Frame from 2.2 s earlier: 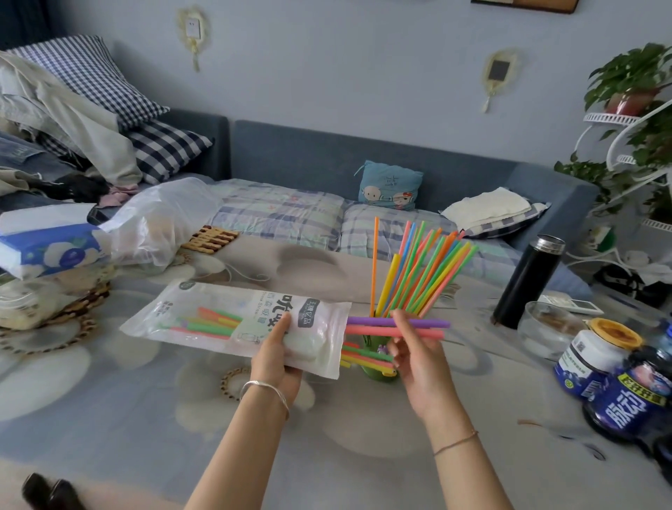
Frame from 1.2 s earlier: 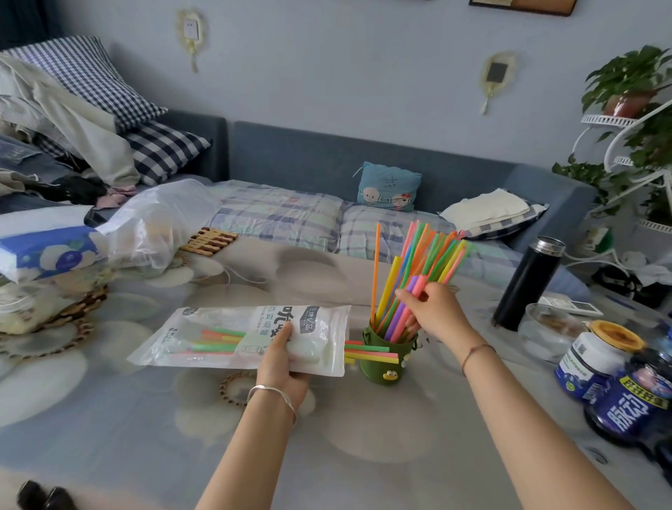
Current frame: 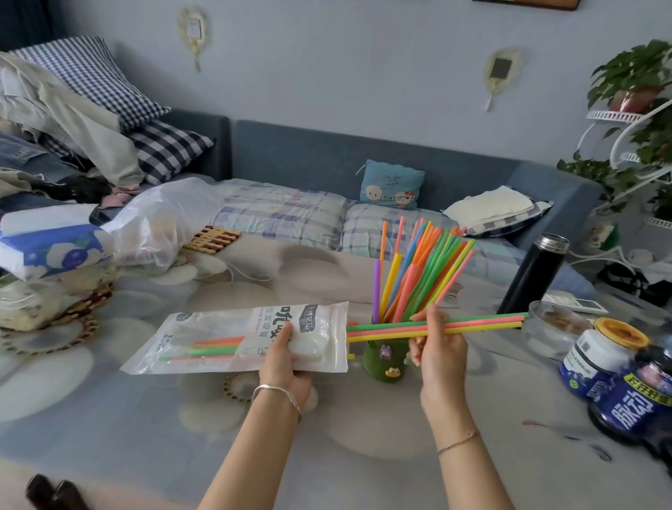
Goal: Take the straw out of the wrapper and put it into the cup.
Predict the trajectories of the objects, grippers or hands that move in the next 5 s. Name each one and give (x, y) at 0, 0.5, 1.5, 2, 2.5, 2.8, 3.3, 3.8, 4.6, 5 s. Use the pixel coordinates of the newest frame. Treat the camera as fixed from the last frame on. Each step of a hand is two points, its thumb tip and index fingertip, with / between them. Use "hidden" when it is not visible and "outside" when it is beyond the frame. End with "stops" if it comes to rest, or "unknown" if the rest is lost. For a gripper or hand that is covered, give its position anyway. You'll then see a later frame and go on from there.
clear plastic straw wrapper: (239, 339) (238, 339) (239, 337) (256, 268) (233, 317) (236, 326) (238, 326) (254, 332) (238, 334) (233, 333)
green, pink and yellow thin straws: (420, 329) (515, 283) (422, 280) hidden hidden hidden hidden hidden hidden hidden
bunch of green, orange and yellow straws: hidden hidden hidden hidden (277, 330) (340, 332) (392, 334) (426, 339) (505, 265) (424, 284)
left hand: (298, 321)/(300, 324) (296, 320)/(297, 320) (295, 319)/(297, 318) (331, 302)/(317, 295) (290, 305)/(290, 301) (293, 311)/(297, 309) (290, 309)/(294, 307) (306, 318)/(308, 318) (288, 315)/(288, 317) (281, 313)/(285, 311)
right hand: (429, 303)/(409, 324) (493, 264)/(468, 292) (408, 297)/(404, 289) (372, 339)/(349, 327) (357, 331)/(357, 338) (405, 315)/(405, 322) (425, 315)/(423, 327) (419, 311)/(399, 331) (458, 253)/(441, 281) (402, 251)/(416, 281)

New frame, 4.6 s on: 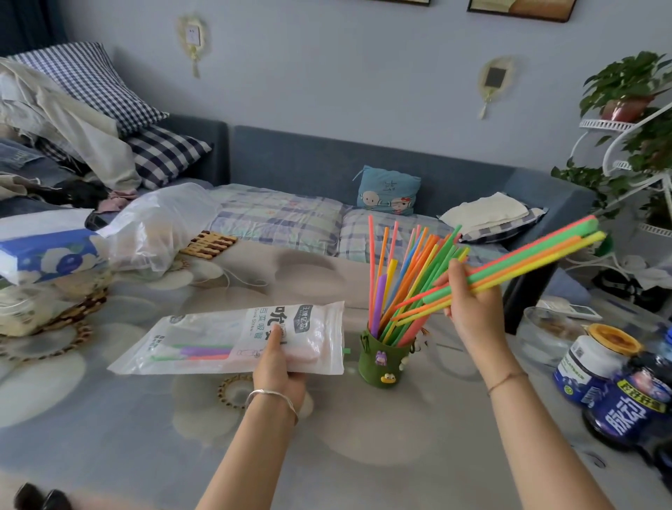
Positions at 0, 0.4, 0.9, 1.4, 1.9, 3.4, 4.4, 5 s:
clear plastic straw wrapper: (233, 340) (228, 338) (228, 339) (230, 313) (245, 247) (240, 340) (233, 337) (234, 337)
bunch of green, orange and yellow straws: (499, 271) (419, 290) (404, 290) (404, 290) hidden hidden hidden hidden
bunch of pink, purple and green straws: hidden hidden hidden (246, 329) (278, 321) (483, 309) (424, 283) (409, 295)
left hand: (284, 320)/(284, 322) (277, 319)/(281, 317) (280, 318)/(282, 316) (290, 309)/(283, 310) (313, 301)/(305, 296) (293, 322)/(294, 320) (284, 319)/(284, 317) (285, 318)/(285, 316)
right hand: (452, 259)/(436, 287) (397, 258)/(411, 286) (409, 246)/(425, 239) (363, 354)/(346, 355) (330, 364)/(318, 367) (453, 286)/(431, 302) (397, 277)/(403, 285) (382, 281)/(393, 287)

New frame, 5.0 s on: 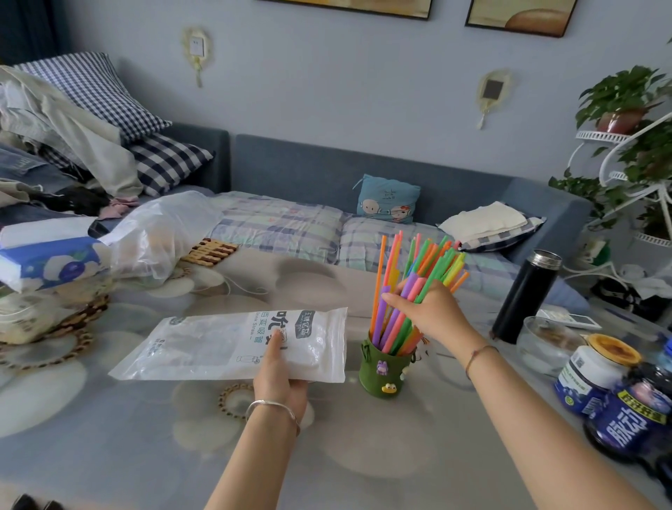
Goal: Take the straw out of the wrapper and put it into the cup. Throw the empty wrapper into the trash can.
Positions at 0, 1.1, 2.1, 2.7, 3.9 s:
clear plastic straw wrapper: (235, 346) (227, 336) (255, 291) (286, 300) outside
bunch of pink, purple and green straws: (410, 305) (397, 311) (397, 311) (397, 311) hidden
left hand: (287, 327)/(286, 325) (281, 319)/(284, 319) (246, 310)/(259, 314) (249, 338)/(263, 355) outside
right hand: (384, 290)/(395, 297) (386, 279)/(393, 266) (344, 351)/(356, 348) (314, 354)/(313, 365) outside

